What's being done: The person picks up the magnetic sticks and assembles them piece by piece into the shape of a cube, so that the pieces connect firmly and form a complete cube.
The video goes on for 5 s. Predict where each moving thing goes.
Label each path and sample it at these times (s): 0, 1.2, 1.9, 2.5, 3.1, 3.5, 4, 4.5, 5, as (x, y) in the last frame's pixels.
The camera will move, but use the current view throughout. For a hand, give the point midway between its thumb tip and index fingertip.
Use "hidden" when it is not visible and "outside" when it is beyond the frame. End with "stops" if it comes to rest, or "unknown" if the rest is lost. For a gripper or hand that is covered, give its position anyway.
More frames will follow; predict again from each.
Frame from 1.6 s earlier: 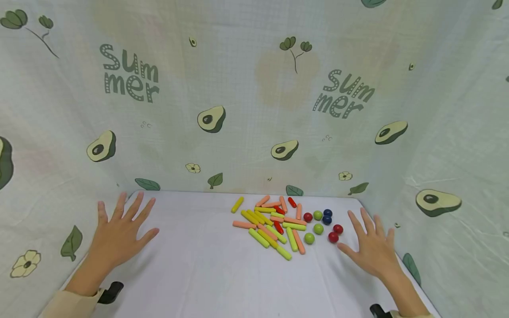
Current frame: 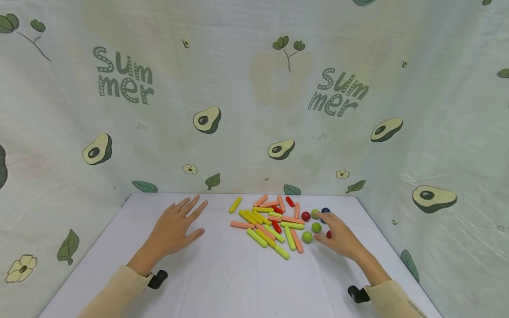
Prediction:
pink magnetic stick: (242, 224) (242, 224) (243, 226) (237, 226) (230, 229) (231, 234) (233, 239) (235, 245) (234, 251)
green magnetic ball: (307, 238) (307, 237) (308, 237) (309, 238) (295, 235) (275, 241) (257, 249) (251, 245) (248, 245)
left hand: (203, 219) (236, 228) (241, 230) (236, 230) (227, 233) (229, 238) (231, 243) (231, 248) (231, 258)
right hand: (317, 228) (309, 240) (310, 241) (310, 241) (296, 238) (274, 245) (255, 252) (250, 248) (249, 247)

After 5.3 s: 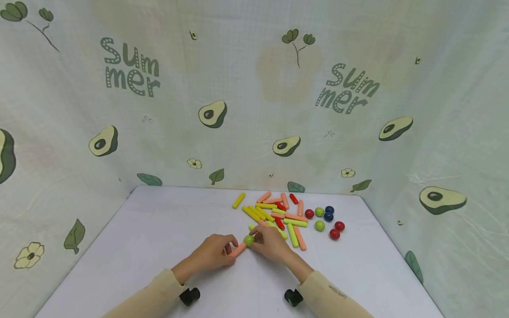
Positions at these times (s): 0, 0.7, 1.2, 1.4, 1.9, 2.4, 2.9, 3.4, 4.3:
pink magnetic stick: (237, 252) (233, 262) stops
green magnetic ball: (249, 240) (243, 242) (243, 243) (241, 242) (238, 243) stops
lime green magnetic stick: (279, 231) (279, 231) (279, 231) (279, 231) (279, 231) (278, 229) (276, 226) (263, 241) (251, 243)
left hand: (237, 258) (238, 249) (242, 245) stops
right hand: (250, 243) (245, 246) (247, 247) (257, 243) (280, 238) (281, 238) (282, 233) (270, 247) (259, 245)

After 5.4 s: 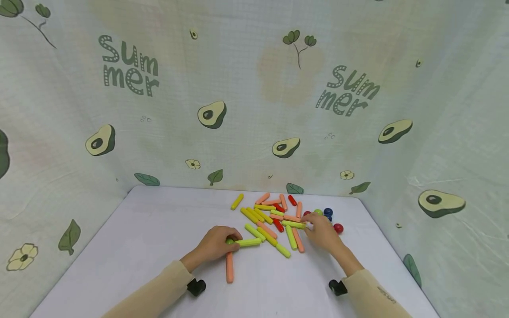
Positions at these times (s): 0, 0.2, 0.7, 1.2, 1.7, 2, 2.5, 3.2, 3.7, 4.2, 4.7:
pink magnetic stick: (230, 267) (229, 267) (228, 267) (227, 268) (227, 268) (226, 269) (225, 269) (240, 279) (243, 283) (243, 287) (242, 289)
green magnetic ball: (230, 243) (229, 243) (228, 243) (228, 243) (228, 244) (228, 244) (225, 245) (225, 263) (225, 270) (223, 276) (222, 277)
lime green magnetic stick: (249, 243) (248, 243) (248, 243) (248, 244) (247, 245) (247, 246) (245, 246) (241, 246) (236, 253) (234, 256) (232, 258)
green magnetic ball: (319, 227) (319, 227) (317, 229) (301, 228) (276, 242) (268, 244) (261, 244) (252, 235) (246, 237) (243, 239) (241, 240)
right hand: (304, 229) (318, 228) (319, 231) (302, 232) (276, 246) (267, 247) (262, 246) (253, 239) (247, 240) (244, 243) (247, 239)

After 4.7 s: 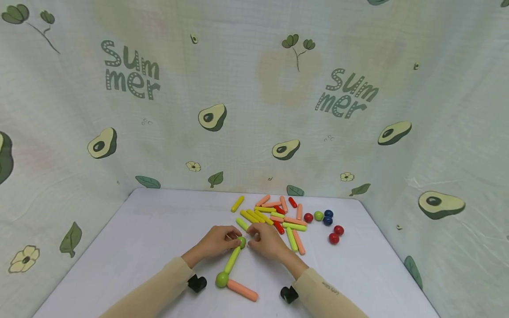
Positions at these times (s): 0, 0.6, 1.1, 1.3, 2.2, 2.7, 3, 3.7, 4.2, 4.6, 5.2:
lime green magnetic stick: (232, 260) (230, 259) (229, 259) (228, 259) (228, 259) (223, 264) stops
green magnetic ball: (241, 242) (236, 240) (234, 240) (234, 240) (233, 240) (226, 241) stops
lime green magnetic stick: (243, 225) (247, 226) (249, 232) (253, 233) (245, 242) (244, 241) (243, 239) (244, 241) (243, 241) stops
red magnetic ball: (308, 217) (308, 217) (308, 217) (308, 217) (308, 217) (308, 217) (308, 217) (308, 217) (306, 215) (278, 232) (262, 241)
right hand: (247, 241) (249, 232) (257, 237) (261, 239) (256, 245) (250, 243) (274, 229) (311, 220) (306, 218) (278, 235) (260, 244)

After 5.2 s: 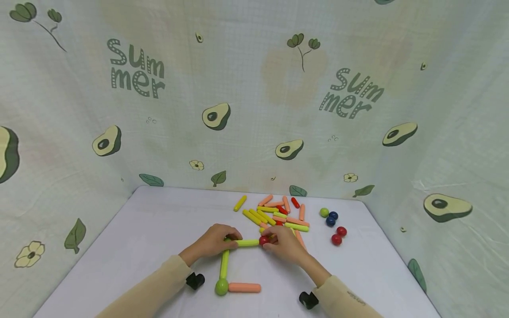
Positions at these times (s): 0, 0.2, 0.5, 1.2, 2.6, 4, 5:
green magnetic ball: (222, 287) (222, 286) (222, 284) (222, 287) (226, 277) stops
lime green magnetic stick: (224, 264) (225, 263) (224, 262) hidden (226, 249) stops
red magnetic ball: (336, 239) (336, 239) (336, 239) (336, 239) (337, 239) (274, 278) (265, 282)
left hand: (241, 246) (240, 246) (240, 244) (246, 282) (243, 289) stops
right hand: (263, 244) (262, 244) (261, 242) (261, 242) (340, 244) (272, 284) (280, 254)

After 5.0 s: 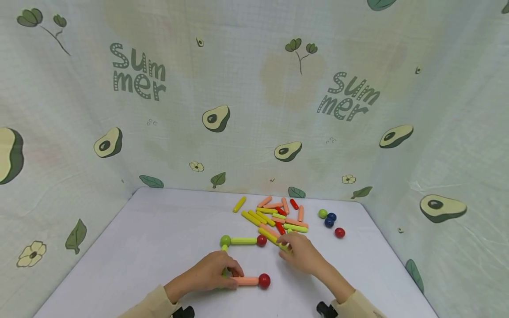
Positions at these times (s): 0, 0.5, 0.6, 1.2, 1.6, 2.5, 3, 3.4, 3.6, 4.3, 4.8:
yellow magnetic stick: (269, 236) (269, 236) (269, 237) (272, 237) (271, 234) (272, 232) (276, 225) (273, 244) (271, 254) (265, 257) (263, 256)
right hand: (279, 254) (279, 247) (279, 247) (283, 244) (276, 241) (277, 237) (280, 236) (275, 253) (273, 262) (266, 264) (264, 264)

